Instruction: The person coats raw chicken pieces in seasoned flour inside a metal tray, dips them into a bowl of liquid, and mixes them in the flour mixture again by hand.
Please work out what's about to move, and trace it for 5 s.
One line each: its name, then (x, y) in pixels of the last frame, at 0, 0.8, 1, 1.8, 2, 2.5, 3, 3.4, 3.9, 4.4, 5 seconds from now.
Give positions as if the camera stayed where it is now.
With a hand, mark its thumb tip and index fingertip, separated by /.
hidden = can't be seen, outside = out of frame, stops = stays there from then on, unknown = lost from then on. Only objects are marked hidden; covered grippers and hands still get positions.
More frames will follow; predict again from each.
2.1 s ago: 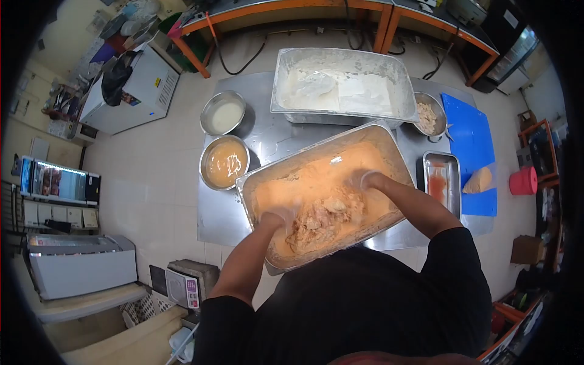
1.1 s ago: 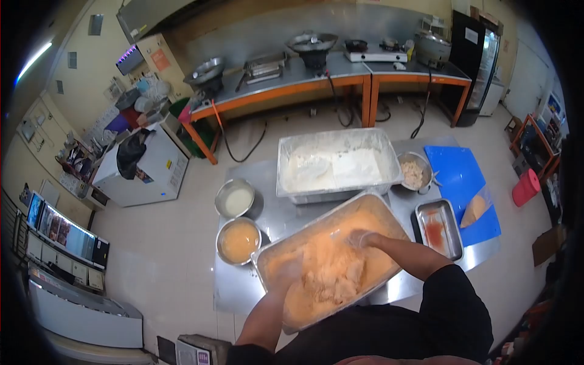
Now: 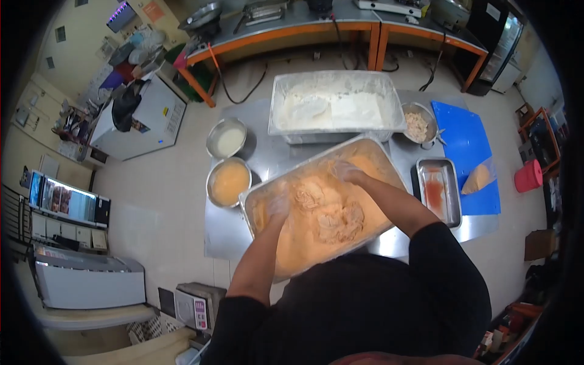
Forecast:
pile of flour-coated chicken pieces: (327, 211) (327, 221) (326, 219) (328, 223) (331, 226) (332, 215) (327, 211) (325, 211) (331, 221) (318, 213) (325, 220)
left hand: (287, 189)/(284, 193) (324, 210)/(323, 212) (317, 214)/(314, 206) (297, 233)/(297, 221) (314, 239)/(313, 226) (307, 222)/(305, 206) (328, 215)/(308, 207) (299, 209)/(292, 195) (292, 228)/(296, 208) (314, 206)/(305, 197) (312, 197)/(305, 196)
right hand: (331, 174)/(336, 178) (326, 211)/(324, 218) (332, 209)/(324, 200) (341, 192)/(340, 194) (321, 211)/(319, 215) (335, 197)/(331, 192) (332, 215)/(331, 219) (336, 179)/(340, 179) (344, 201)/(346, 195) (329, 231)/(325, 222) (325, 190)/(317, 184)

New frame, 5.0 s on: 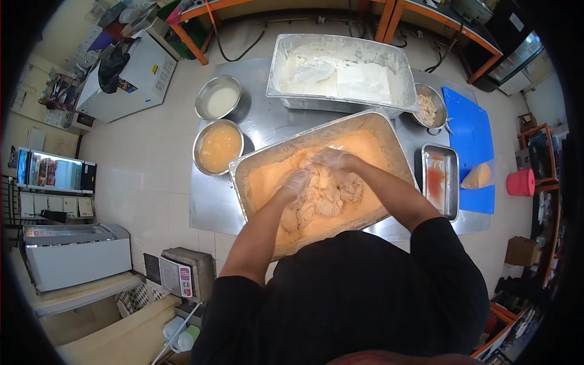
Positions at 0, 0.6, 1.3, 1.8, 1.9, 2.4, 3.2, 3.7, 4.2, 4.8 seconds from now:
left hand: (310, 169)/(301, 168) (296, 180)/(289, 178) (292, 194)/(291, 181) (324, 198)/(321, 184) (324, 192)/(319, 179) (299, 179)/(293, 167) (318, 201)/(316, 190) (307, 180)/(298, 172) (296, 182)/(291, 180) (325, 193)/(317, 176)
right hand: (324, 163)/(316, 156) (333, 168)/(325, 169) (343, 170)/(342, 166) (325, 187)/(318, 195) (327, 183)/(319, 184) (334, 152)/(335, 141) (322, 192)/(318, 202) (338, 168)/(336, 157) (335, 162)/(339, 158) (324, 182)/(316, 191)

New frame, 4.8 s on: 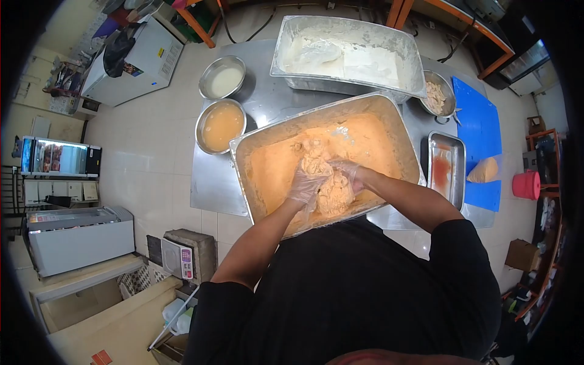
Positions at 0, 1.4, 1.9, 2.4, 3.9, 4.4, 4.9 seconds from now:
pile of flour-coated chicken pieces: (326, 181) (327, 174) (324, 161) (327, 170) (328, 183) (324, 174) (324, 166)
left hand: (327, 175)/(320, 157) (331, 183)/(323, 177) (328, 173)/(323, 160) (300, 155)/(295, 140) (307, 176)/(297, 158) (297, 168)/(294, 165) (353, 181)/(356, 181)
right hand: (326, 163)/(318, 172) (333, 167)/(328, 174) (336, 159)/(335, 135) (331, 136)/(332, 133) (356, 145)/(357, 132) (349, 160)/(347, 159) (326, 157)/(323, 135)

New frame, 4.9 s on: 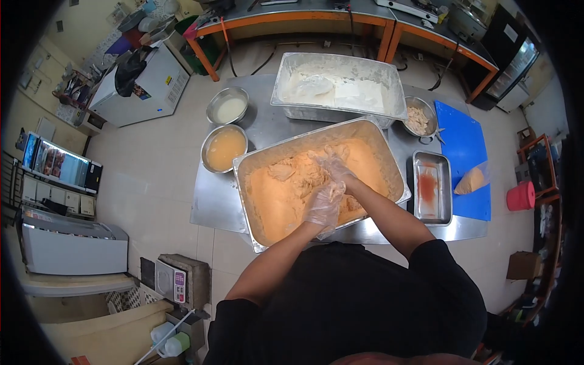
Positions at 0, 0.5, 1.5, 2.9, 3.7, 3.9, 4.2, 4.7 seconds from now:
pile of flour-coated chicken pieces: (316, 181) (319, 189) (326, 193) (320, 175) (324, 183) (322, 175) (317, 170) (320, 166)
left hand: (342, 190)/(344, 191) (286, 173)/(270, 175) (297, 198)/(299, 190) (303, 184)/(301, 176) (313, 184)/(312, 181) (330, 185)/(324, 186) (350, 190)/(348, 188) (327, 174)/(322, 163)
right hand: (318, 175)/(315, 155) (342, 157)/(343, 156) (353, 186)/(348, 180) (341, 171)/(345, 164) (331, 166)/(337, 162) (327, 160)/(337, 156) (327, 165)/(334, 149) (329, 155)/(311, 164)

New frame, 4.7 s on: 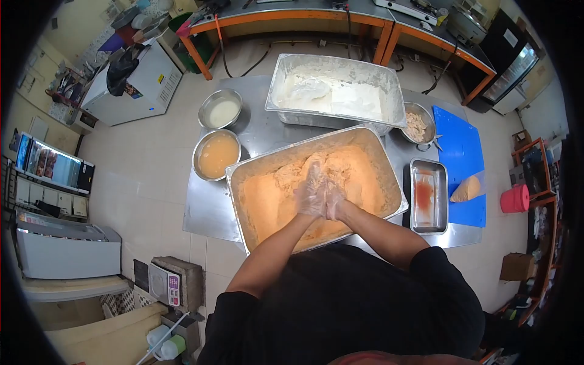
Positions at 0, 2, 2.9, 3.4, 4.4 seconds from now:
metal tray of orange seasoned flour: (315, 189) (336, 190) (337, 180) (328, 194) (328, 194)
pile of flour-coated chicken pieces: (316, 175) (280, 203) stops
left hand: (323, 184)/(318, 173) (259, 230)/(255, 219) (328, 229)/(330, 211) (399, 257)/(402, 239) (379, 226)/(379, 205)
right hand: (326, 166)/(307, 174) (398, 195)/(408, 187) (415, 196)/(418, 193) (372, 217)/(374, 207) (369, 237)/(346, 225)

